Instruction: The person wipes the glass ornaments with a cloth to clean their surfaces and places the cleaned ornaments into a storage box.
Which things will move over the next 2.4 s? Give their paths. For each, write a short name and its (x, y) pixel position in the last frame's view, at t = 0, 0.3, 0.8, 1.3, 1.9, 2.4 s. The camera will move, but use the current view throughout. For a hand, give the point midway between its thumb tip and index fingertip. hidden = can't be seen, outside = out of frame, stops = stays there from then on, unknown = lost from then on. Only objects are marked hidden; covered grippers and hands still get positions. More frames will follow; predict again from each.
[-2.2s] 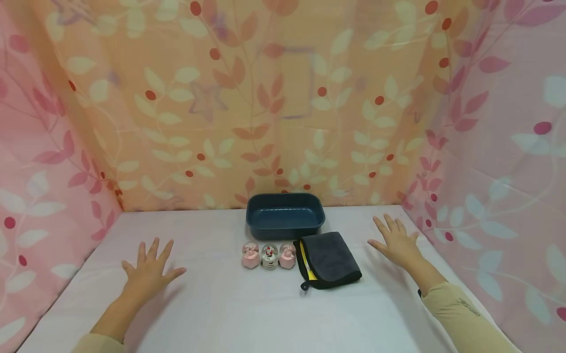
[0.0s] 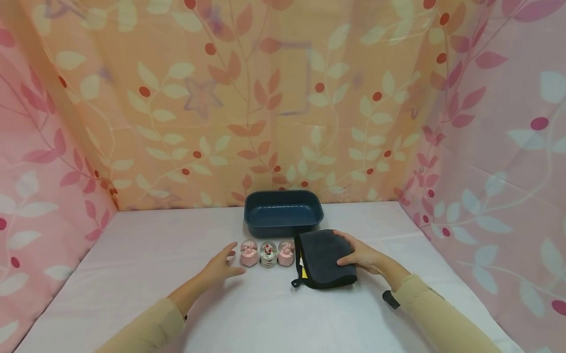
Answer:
dark gray and yellow cloth: (325, 258) (330, 253) (340, 244) (347, 237) (344, 229) (336, 218)
snow globe with pink base: (249, 254) (249, 254) (249, 254) (249, 252) (235, 241) (246, 233)
left hand: (239, 258) (241, 256) (245, 257) (247, 257) (237, 247) (250, 238)
right hand: (335, 249) (338, 243) (352, 234) (359, 228) (356, 220) (350, 210)

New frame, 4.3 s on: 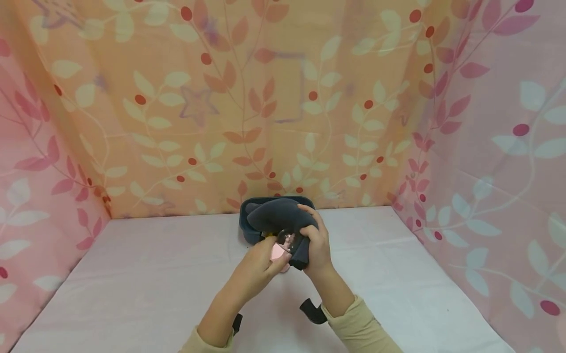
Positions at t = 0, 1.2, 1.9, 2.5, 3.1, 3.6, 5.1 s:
dark gray and yellow cloth: (285, 222) (279, 226) (277, 237) (301, 223) (285, 227) (280, 228) (277, 235)
snow globe with pink base: (283, 247) (270, 245) (278, 249) (271, 243) (278, 253) (279, 253) (268, 252)
left hand: (286, 247) (270, 241) (271, 245) (268, 239) (277, 250) (273, 253) (263, 247)
right hand: (297, 219) (285, 236) (289, 228) (307, 231) (295, 240) (297, 231) (283, 229)

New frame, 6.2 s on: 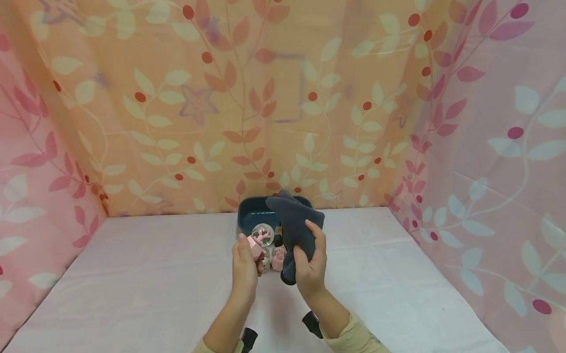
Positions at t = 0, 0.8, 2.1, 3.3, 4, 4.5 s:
dark gray and yellow cloth: (296, 226) (277, 229) (301, 226) (272, 236) (290, 230) (278, 238)
snow globe with pink base: (259, 240) (267, 251) (266, 246) (280, 260) (271, 252) (265, 254)
left hand: (249, 241) (263, 248) (256, 242) (273, 256) (263, 242) (262, 247)
right hand: (300, 234) (280, 240) (311, 229) (293, 236) (301, 233) (282, 234)

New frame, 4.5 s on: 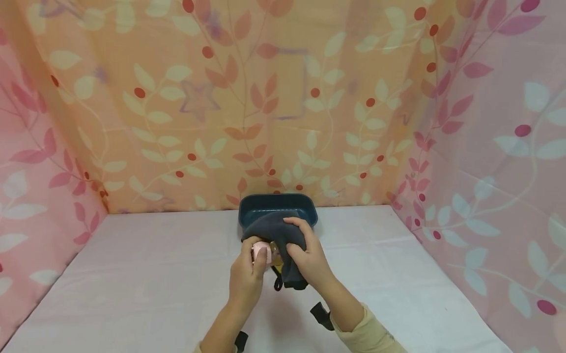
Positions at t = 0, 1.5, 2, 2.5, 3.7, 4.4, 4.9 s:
dark gray and yellow cloth: (279, 237) (291, 232) (293, 233) (299, 229) (283, 241) (286, 237) (277, 237)
snow globe with pink base: (267, 254) (272, 244) (266, 242) (267, 251) (270, 259) stops
right hand: (284, 233) (297, 230) (301, 230) (304, 227) (284, 245) (286, 245) (279, 249)

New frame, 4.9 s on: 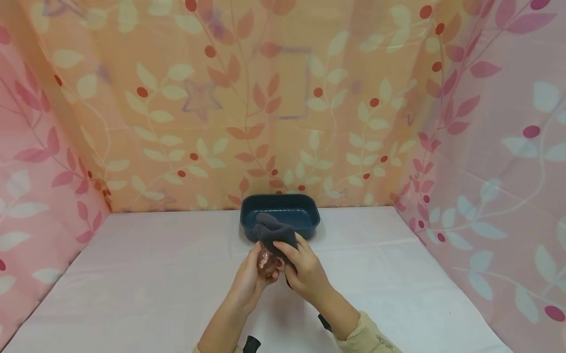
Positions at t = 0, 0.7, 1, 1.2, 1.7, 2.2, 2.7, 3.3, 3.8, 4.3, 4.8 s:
dark gray and yellow cloth: (279, 238) (291, 252) (298, 242) (293, 237) (279, 240) (286, 250) (291, 254) (284, 244) (290, 251) (288, 246) (289, 260)
left hand: (268, 248) (263, 260) (272, 248) (271, 249) (266, 256) (266, 255) (273, 253) (269, 255) (271, 253) (268, 254) (265, 252)
right hand: (280, 250) (298, 240) (309, 236) (297, 246) (281, 253) (288, 247) (298, 243) (288, 255) (291, 247) stops

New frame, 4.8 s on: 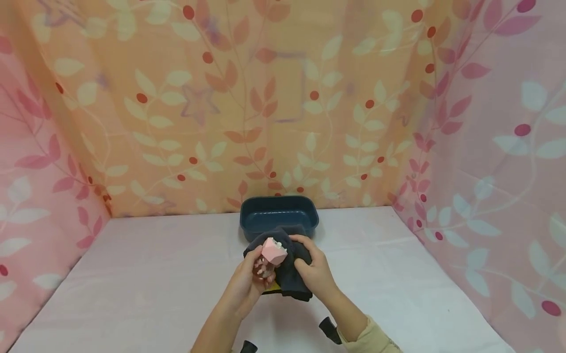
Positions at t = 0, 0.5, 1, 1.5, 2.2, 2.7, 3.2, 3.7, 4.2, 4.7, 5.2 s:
dark gray and yellow cloth: (288, 260) (280, 241) (277, 246) (287, 268) (283, 244) (291, 251) (310, 254) (319, 256) (315, 259) stops
snow globe with pink base: (270, 259) (265, 263) (264, 267) (268, 263) (270, 263) (274, 261) (257, 246) (248, 224) (255, 220) (258, 222) (257, 225)
left hand: (264, 253) (261, 254) (264, 257) (267, 254) (267, 250) (270, 258) (257, 245) (250, 224) (253, 217) (256, 222) (260, 224)
right hand: (292, 248) (285, 253) (280, 256) (286, 251) (288, 254) (296, 243) (325, 237) (331, 239) (326, 239) (325, 243) (324, 244)

